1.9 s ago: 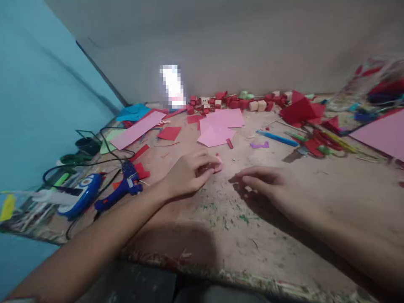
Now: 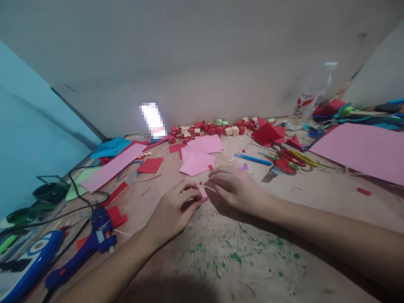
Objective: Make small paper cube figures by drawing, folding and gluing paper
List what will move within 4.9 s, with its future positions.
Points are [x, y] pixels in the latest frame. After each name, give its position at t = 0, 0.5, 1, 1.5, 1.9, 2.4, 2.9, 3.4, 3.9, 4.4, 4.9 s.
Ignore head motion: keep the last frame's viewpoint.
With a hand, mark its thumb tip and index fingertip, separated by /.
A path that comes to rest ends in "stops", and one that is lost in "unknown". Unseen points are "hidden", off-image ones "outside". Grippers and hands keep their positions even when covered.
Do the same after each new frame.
small pink and red paper cube: [203, 194] [201, 193] [198, 192] [199, 190] [200, 191] [199, 191] [200, 193] [199, 190] [205, 202] stops
blue marker pen: [256, 160] [242, 155] [213, 169] [216, 182] [216, 180] [225, 173] [217, 176] [223, 180] [224, 191] [230, 190] [223, 194]
translucent blue pen cap: [239, 155] [237, 155] [212, 166] [213, 184] [215, 181] [218, 177] hidden hidden hidden [209, 177] [209, 177]
left hand: [199, 200]/[204, 201] [199, 200]/[205, 189] [198, 197]/[201, 184] [199, 196]/[203, 185] [200, 198]/[203, 184] [203, 196]/[203, 183] [197, 197]/[204, 185] [198, 196]/[202, 183] [202, 210]/[210, 195] [203, 206]/[210, 198] [201, 206]/[204, 202]
right hand: [212, 184]/[207, 187] [248, 156]/[248, 160] [222, 171]/[212, 169] [214, 190]/[218, 191] [216, 184]/[224, 190] [219, 179]/[218, 161] [218, 180]/[210, 167] [226, 181]/[209, 181] [212, 208]/[212, 190] [220, 189]/[218, 193] [209, 196]/[212, 196]

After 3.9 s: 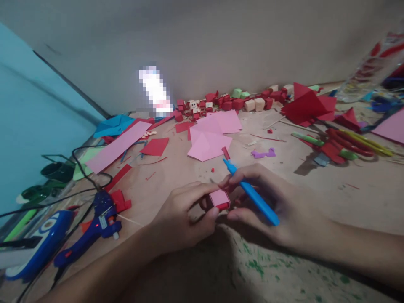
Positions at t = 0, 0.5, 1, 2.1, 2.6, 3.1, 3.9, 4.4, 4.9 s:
blue marker pen: [252, 194] [264, 192] [252, 197] [250, 198] [245, 196] [246, 196] [247, 196] [246, 194] [250, 192]
left hand: [215, 209]/[226, 191] [216, 202]/[225, 193] [213, 201]/[217, 196] [214, 201]/[218, 195] stops
right hand: [230, 211]/[231, 188] [242, 185]/[239, 191] [225, 194]/[229, 193] [229, 194]/[227, 193] [226, 194]/[226, 193] [227, 195]/[226, 193] [226, 195]/[228, 194] [225, 192]/[226, 192] [229, 189]/[231, 193]

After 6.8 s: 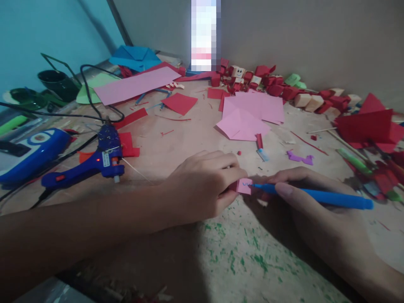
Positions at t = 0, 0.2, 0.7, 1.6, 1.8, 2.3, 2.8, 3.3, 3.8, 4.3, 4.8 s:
small pink and red paper cube: [244, 186] [244, 186] [244, 186] [244, 186] [244, 186] [244, 187] [249, 193] [250, 199] stops
blue marker pen: [312, 195] [308, 198] [302, 198] [306, 196] [308, 195] [341, 179] [281, 162] [293, 172] [327, 183] [298, 183] [292, 194]
translucent blue pen cap: [263, 155] [263, 155] [263, 155] [263, 155] [263, 155] [263, 155] [265, 157] [263, 166] [238, 167] [239, 160] [244, 176]
left hand: [239, 186]/[244, 184] [239, 186]/[244, 184] [239, 186]/[242, 184] [238, 188]/[243, 184] [238, 188]/[244, 184] [239, 188]/[247, 183] [247, 198]/[254, 190] [250, 188]/[261, 170] [244, 169]/[244, 163] [251, 163]/[243, 159] [264, 186]/[256, 179]
right hand: [270, 182]/[270, 187] [266, 185]/[265, 189] [263, 188]/[260, 188] [264, 183]/[265, 191] [264, 183]/[264, 188] [306, 157]/[299, 156] [271, 163]/[266, 156] [288, 174]/[283, 160] [341, 181]/[315, 156] [314, 181]/[294, 172] [300, 195]/[264, 183]

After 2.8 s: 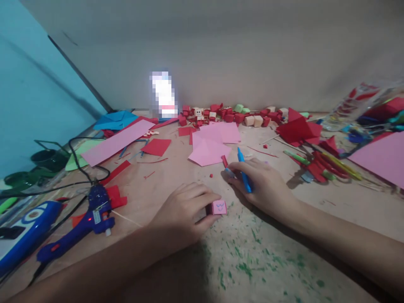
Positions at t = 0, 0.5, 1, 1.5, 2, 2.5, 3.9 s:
blue marker pen: [244, 172] [252, 179] [267, 183] [252, 188] [250, 198] hidden [235, 159]
translucent blue pen cap: [229, 173] [226, 182] [208, 187] [209, 181] [213, 195] hidden [250, 152]
left hand: [218, 212]/[222, 203] [215, 204]/[220, 187] [208, 190]/[208, 184] [210, 184]/[208, 181] [218, 200]/[216, 196] [214, 191]/[217, 179] [214, 194]/[215, 200]
right hand: [231, 177]/[228, 173] [239, 184]/[232, 175] [256, 183]/[239, 171] [244, 187]/[232, 184] [239, 200]/[220, 197] unknown

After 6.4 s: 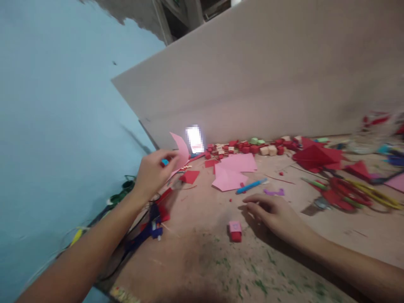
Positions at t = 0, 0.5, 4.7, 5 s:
rectangular pink paper sheet: [179, 153] [260, 288] hidden [229, 257]
square of red paper: [190, 177] [190, 177] [217, 220] [210, 229]
left hand: [179, 158]/[179, 158] outside [209, 208]/[213, 213] [208, 223]/[211, 228]
right hand: [248, 202]/[244, 207] [260, 210]/[261, 224] unknown

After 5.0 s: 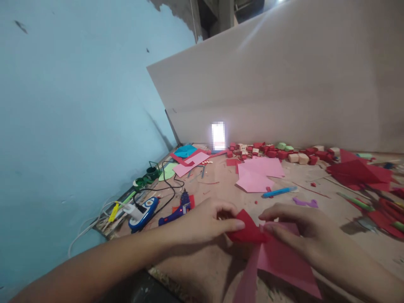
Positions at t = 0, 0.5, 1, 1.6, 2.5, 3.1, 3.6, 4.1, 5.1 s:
small pink and red paper cube: [265, 235] [265, 235] [265, 235] [265, 235] [265, 235] [265, 235] [265, 236] [270, 208] [265, 198]
rectangular pink paper sheet: [275, 261] [244, 240] [191, 160] [188, 169] stops
square of red paper: [247, 229] [234, 212] hidden hidden hidden hidden hidden hidden hidden
narrow red paper strip: hidden hidden [237, 171] [237, 171] [246, 188] hidden hidden [218, 171] [218, 171]
small red paper rectangle: [232, 162] [232, 162] [232, 162] [232, 162] [232, 162] [232, 162] [232, 161] [265, 196] [271, 221]
left hand: [247, 223]/[247, 228] [242, 229]/[244, 230] [194, 151]/[193, 147] [208, 145]/[210, 147] [246, 194]/[251, 189] [219, 161]/[218, 155] [237, 161]/[235, 156] [258, 197]/[261, 194] [269, 217]/[269, 226]
right hand: [267, 220]/[259, 222] [251, 209]/[247, 208] [233, 165]/[234, 161] [231, 161]/[232, 158] [254, 185]/[256, 185] [261, 182]/[259, 183] [269, 251]/[263, 239] [271, 210]/[261, 205] [276, 220]/[280, 241]

